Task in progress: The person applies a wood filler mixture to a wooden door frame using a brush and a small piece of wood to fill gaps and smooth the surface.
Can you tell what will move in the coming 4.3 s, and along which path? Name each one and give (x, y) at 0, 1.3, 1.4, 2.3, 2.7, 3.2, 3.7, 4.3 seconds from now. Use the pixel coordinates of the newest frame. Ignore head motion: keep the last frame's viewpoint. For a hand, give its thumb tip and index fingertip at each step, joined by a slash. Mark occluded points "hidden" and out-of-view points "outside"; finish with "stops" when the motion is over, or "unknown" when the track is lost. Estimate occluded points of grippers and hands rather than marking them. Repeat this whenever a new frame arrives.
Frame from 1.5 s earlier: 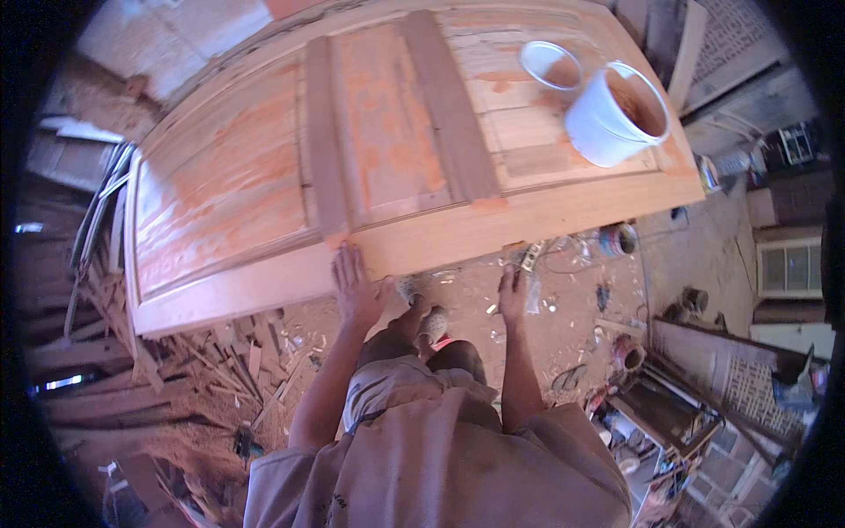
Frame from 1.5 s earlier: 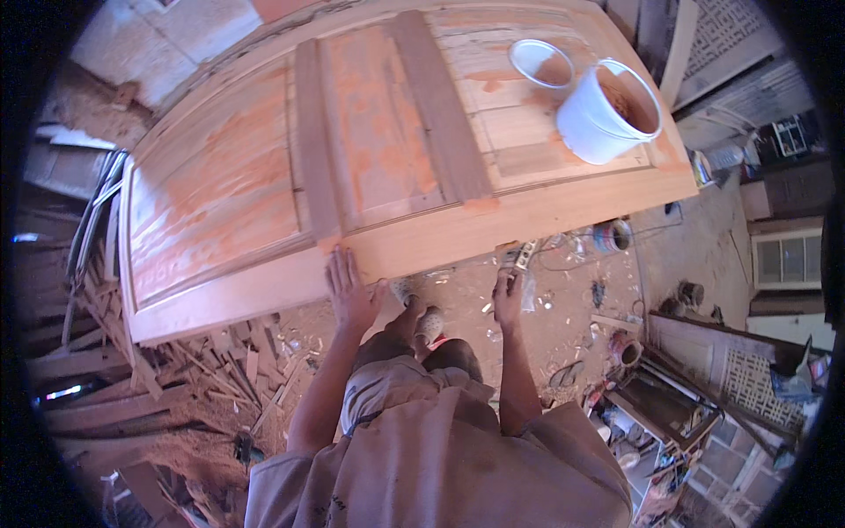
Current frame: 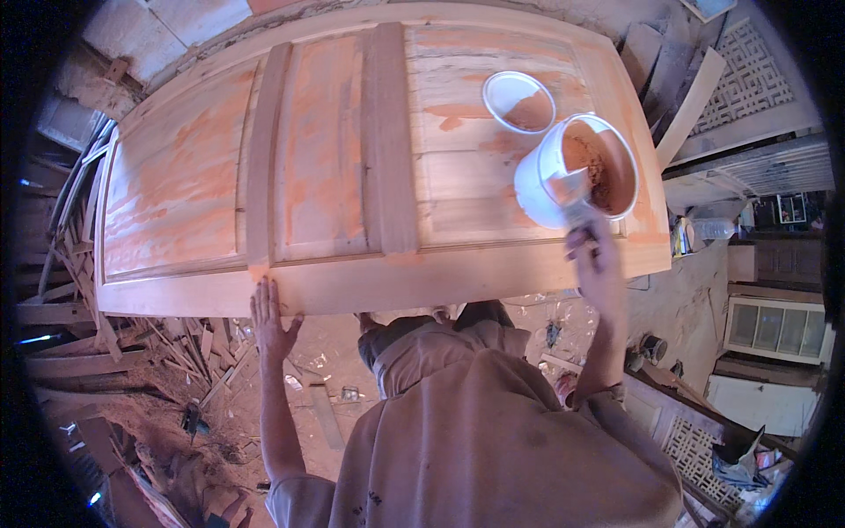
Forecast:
putty knife with dark handle: (580, 214) (590, 149) (583, 146) (597, 155) (606, 167) (622, 167) (583, 141) (631, 163)
left hand: (303, 314)/(274, 278) (299, 312)/(268, 299) (300, 311)/(269, 298) (300, 309)/(272, 296) stops
right hand: (582, 237)/(576, 217) (598, 154)/(592, 156) (593, 156)/(587, 158) (605, 160)/(598, 160) (610, 166)/(603, 172) (629, 180)/(621, 172) (589, 151)/(586, 150) (638, 184)/(634, 174)

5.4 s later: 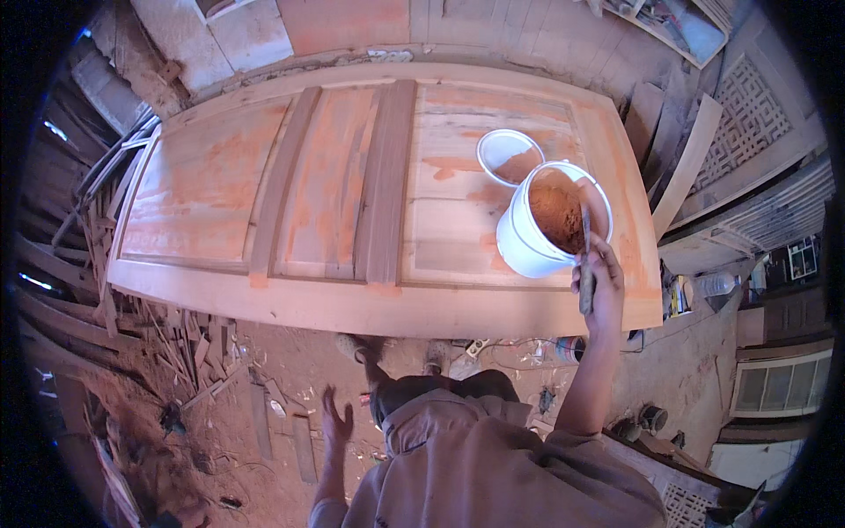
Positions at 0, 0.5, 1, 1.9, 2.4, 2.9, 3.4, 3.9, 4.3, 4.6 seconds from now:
putty knife with dark handle: (586, 256) (576, 213) (585, 217) (603, 257) (594, 279) (431, 327) (253, 330) (200, 285) (199, 238) (201, 218)
left hand: (349, 406)/(332, 388) (375, 437)/(363, 429) (375, 445)/(365, 438) (357, 422)/(352, 417) (374, 443)/(368, 439) (354, 447)/(358, 445) (274, 446)/(276, 442) (269, 440)/(264, 440) (179, 367)/(177, 368) (140, 311)/(137, 308)
right hand: (596, 254)/(590, 237) (584, 215)/(580, 212) (591, 219)/(590, 228) (608, 251)/(603, 244) (600, 278)/(592, 281) (449, 296)/(421, 295) (258, 304)/(239, 313) (204, 265)/(192, 269) (205, 216)/(196, 214) (207, 204)/(200, 203)

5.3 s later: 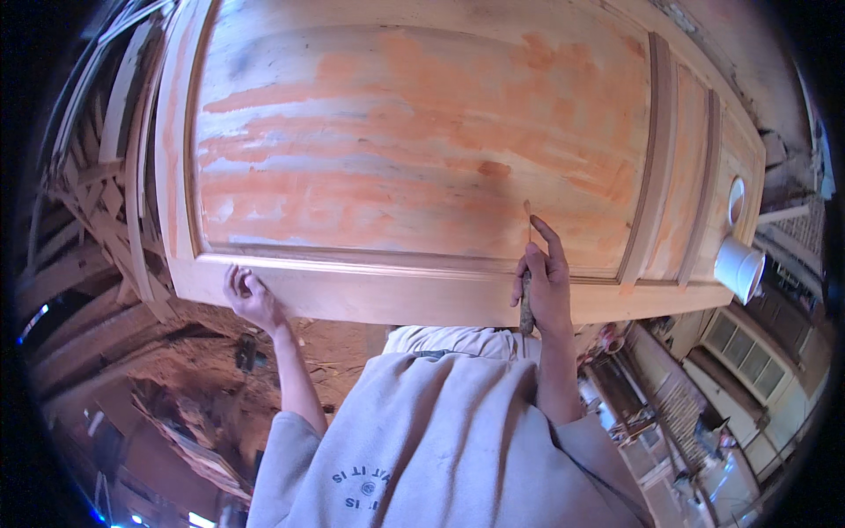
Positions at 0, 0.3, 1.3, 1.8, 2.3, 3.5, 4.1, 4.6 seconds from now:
putty knife with dark handle: (527, 271) (496, 252) (499, 240) (540, 78) (517, 93) (464, 91) (543, 58) (521, 56)
left hand: (247, 277)/(237, 266) (243, 277)/(234, 270) (244, 281)/(235, 274) (254, 286)/(246, 276) (260, 292)/(254, 281) (255, 287)/(252, 279) stops
right hand: (532, 246)/(533, 219) (492, 243)/(507, 215) (496, 228)/(508, 199) (529, 44)/(530, 37) (508, 68)/(514, 57) (461, 71)/(470, 53) (529, 57)/(525, 47) (510, 34)/(509, 20)

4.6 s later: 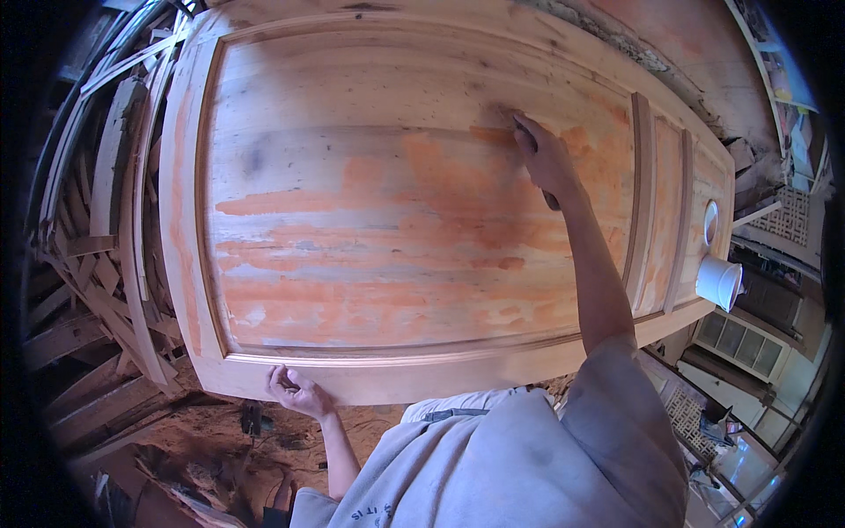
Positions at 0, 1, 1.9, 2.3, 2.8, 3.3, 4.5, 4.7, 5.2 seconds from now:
putty knife with dark handle: (531, 152) (542, 141) (531, 182) (498, 141) (525, 125) (526, 152) (511, 182) (526, 129) (520, 158)
right hand: (521, 131)/(519, 113) (524, 123)/(523, 124) (522, 163)/(517, 141) (491, 128)/(491, 110) (510, 107)/(506, 98) (505, 130)/(497, 125) (495, 148)/(494, 132) (504, 105)/(503, 101) (493, 139)/(491, 132)

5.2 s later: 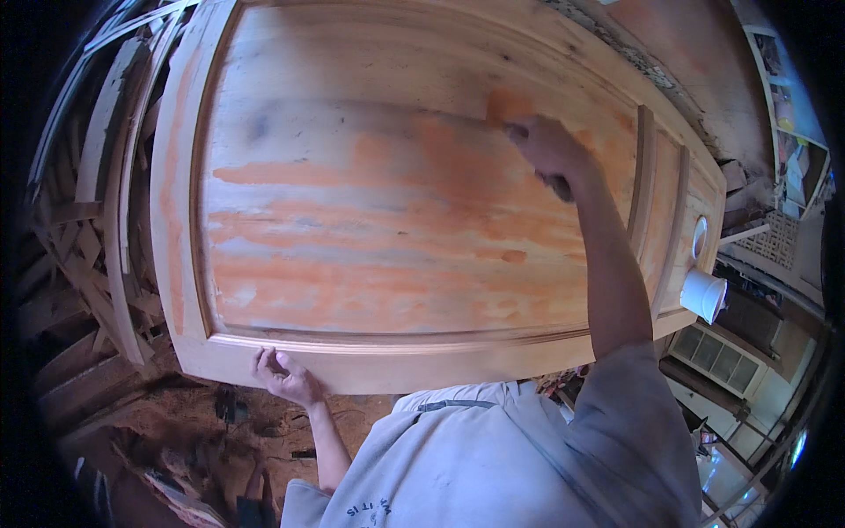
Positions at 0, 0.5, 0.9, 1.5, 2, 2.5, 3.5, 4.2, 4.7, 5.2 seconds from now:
putty knife with dark handle: (535, 153) (522, 147) (540, 253) (487, 286) (424, 179) (426, 161) (343, 207) (332, 194) (345, 172) (335, 167)
left hand: (277, 354)/(270, 349) (281, 347)/(272, 342) (282, 334)/(271, 334) (279, 333)/(271, 334) (298, 344)/(291, 339) (317, 348)/(309, 343) (170, 301)/(161, 295) (170, 298)/(163, 294) (173, 292)/(163, 290) (173, 291)/(164, 291)
right hand: (511, 131)/(508, 125) (499, 140)/(495, 136) (549, 218)/(533, 228) (495, 246)/(482, 263) (421, 169)/(430, 141) (414, 145)/(418, 131) (340, 191)/(351, 160) (323, 202)/(333, 178) (335, 159)/(344, 154) (315, 152)/(324, 148)

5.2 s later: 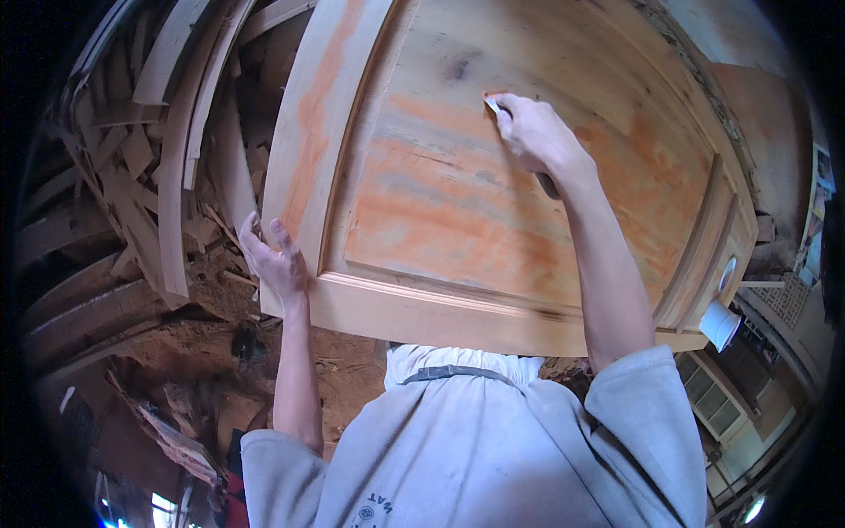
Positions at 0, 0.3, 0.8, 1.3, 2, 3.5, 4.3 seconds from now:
putty knife with dark handle: (515, 135) (522, 165) (519, 160) (510, 120) (530, 122) (556, 123) (544, 123)
right hand: (505, 115)/(501, 112) (507, 148)/(500, 139) (518, 157)/(518, 141) (499, 102)/(491, 94) (516, 105)/(511, 98) (542, 94)/(539, 87) (528, 101)/(530, 118)

